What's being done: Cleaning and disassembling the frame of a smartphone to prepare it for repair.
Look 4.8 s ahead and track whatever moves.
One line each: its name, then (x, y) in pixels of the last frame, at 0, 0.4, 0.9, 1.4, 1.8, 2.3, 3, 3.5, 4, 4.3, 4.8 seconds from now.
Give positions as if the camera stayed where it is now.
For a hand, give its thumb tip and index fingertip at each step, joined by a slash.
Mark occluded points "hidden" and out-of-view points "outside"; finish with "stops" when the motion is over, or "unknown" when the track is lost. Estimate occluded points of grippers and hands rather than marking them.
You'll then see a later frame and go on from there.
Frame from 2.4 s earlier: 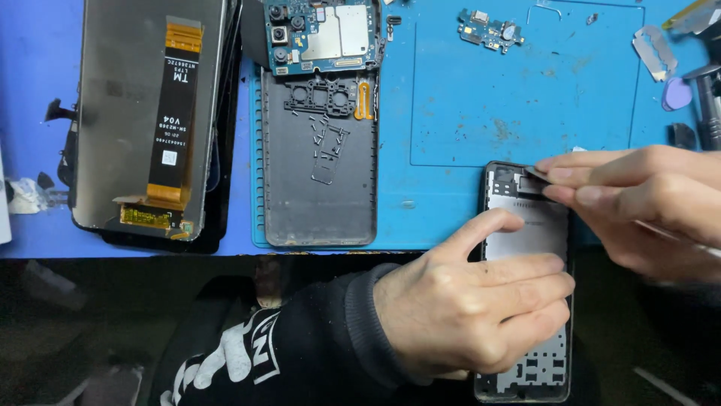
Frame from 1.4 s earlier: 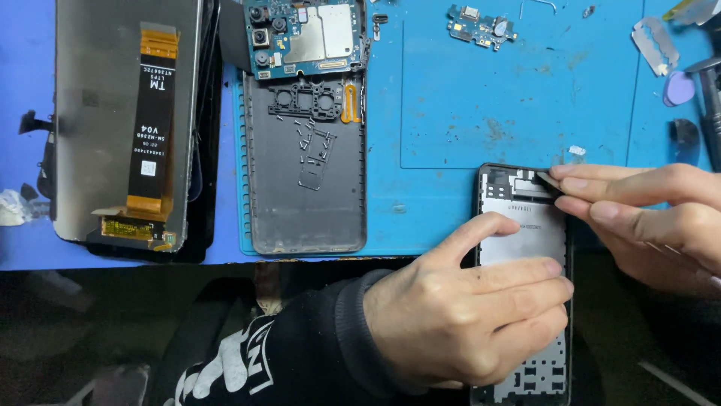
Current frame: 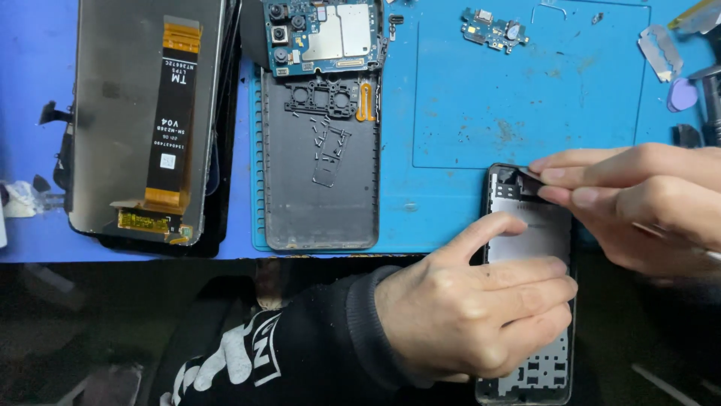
smartphone midframe: (527, 284) (523, 286) (526, 285) (526, 286) (523, 287) (525, 288) (523, 287) (523, 288) (525, 291) (539, 291) (542, 271)
metal scraping spudger: (625, 221) (631, 221) (609, 225) (628, 224) (600, 227) (615, 226) (618, 225) (608, 227) (631, 147) (550, 141) (513, 148)
left hand: (532, 322)/(547, 312) (529, 326)/(544, 313) (530, 324)/(546, 311) (526, 323)/(545, 310) (524, 323)/(545, 312) (523, 324)/(536, 314) (522, 322)/(535, 315) (527, 321)/(539, 315) (520, 327)/(543, 316) (532, 342)/(563, 338) (536, 332)/(569, 325)
right hand: (560, 189)/(598, 191) (569, 196)/(606, 198) (557, 186)/(586, 199) (565, 196)/(590, 202) (582, 204)/(573, 207) (559, 194)/(585, 204) (583, 194)/(580, 207) (560, 195)/(571, 202) (629, 148)/(596, 135) (533, 186)/(537, 172) (553, 176)/(550, 147)

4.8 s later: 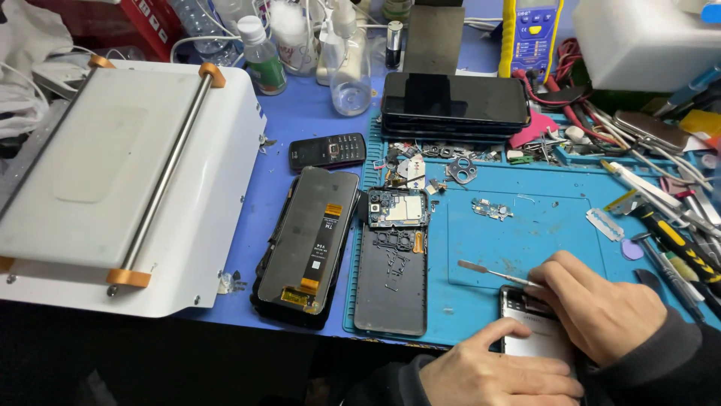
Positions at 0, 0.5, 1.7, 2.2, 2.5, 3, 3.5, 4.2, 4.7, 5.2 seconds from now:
smartphone midframe: (539, 355) (548, 369) (552, 379) (530, 376) (521, 370) (519, 367) (517, 375) stops
metal scraping spudger: (513, 279) (567, 283) (688, 334) (628, 360) (621, 372) (636, 388) (609, 363) (614, 368) (623, 364) (613, 360)
left hand: (543, 404)/(569, 402) outside outside (516, 393)/(552, 382) (518, 386)/(543, 376) (515, 391)/(540, 375) (504, 402)/(534, 381) (498, 402)/(533, 384) outside/(534, 390) (496, 405)/(537, 388)
right hand: (544, 298)/(536, 278) (578, 304)/(597, 301) (640, 310)/(642, 302) (567, 322)/(584, 315) (571, 342)/(571, 340) (581, 346)/(570, 338) (562, 328)/(571, 337) (557, 331)/(554, 333) (581, 326)/(573, 312) (559, 325)/(552, 325)

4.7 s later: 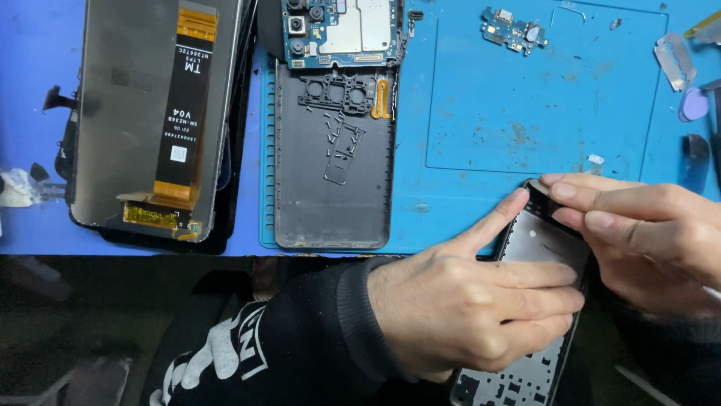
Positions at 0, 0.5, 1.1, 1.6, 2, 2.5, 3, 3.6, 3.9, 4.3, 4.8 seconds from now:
smartphone midframe: (527, 304) (526, 304) (524, 303) (534, 306) (564, 256) (562, 265) (561, 262) (580, 301) (569, 309) (560, 301) (556, 294)
metal scraping spudger: (634, 254) (640, 261) (639, 242) (608, 156) (522, 188) (522, 200) (641, 194) outside outside (668, 254) (660, 258)
left hand: (491, 340)/(551, 323) (490, 335)/(556, 321) (497, 331)/(552, 322) (501, 339)/(563, 326) (528, 306)/(568, 298) (526, 316)/(574, 312) (529, 317)/(573, 308) (544, 355)/(620, 345) (532, 340)/(614, 329) (540, 334)/(597, 320) (551, 338)/(588, 315)
right hand: (592, 205)/(589, 189) (576, 212)/(566, 212) (565, 206)/(577, 200) (600, 174)/(581, 146) (577, 185)/(563, 165) (568, 182)/(560, 154) (635, 194)/(651, 186) outside (667, 184)/(695, 187) (592, 209)/(591, 212) (583, 213)/(624, 218)

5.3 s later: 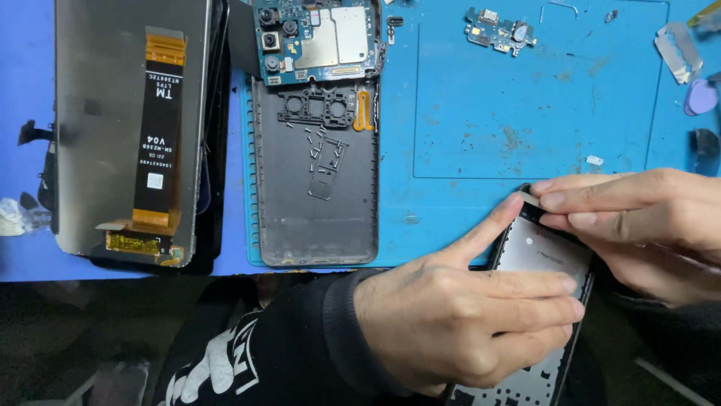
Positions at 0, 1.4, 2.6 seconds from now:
metal scraping spudger: (625, 231) (629, 262) (628, 267)
left hand: (508, 351)/(554, 332) (543, 352)/(579, 326) (525, 362)/(575, 333)

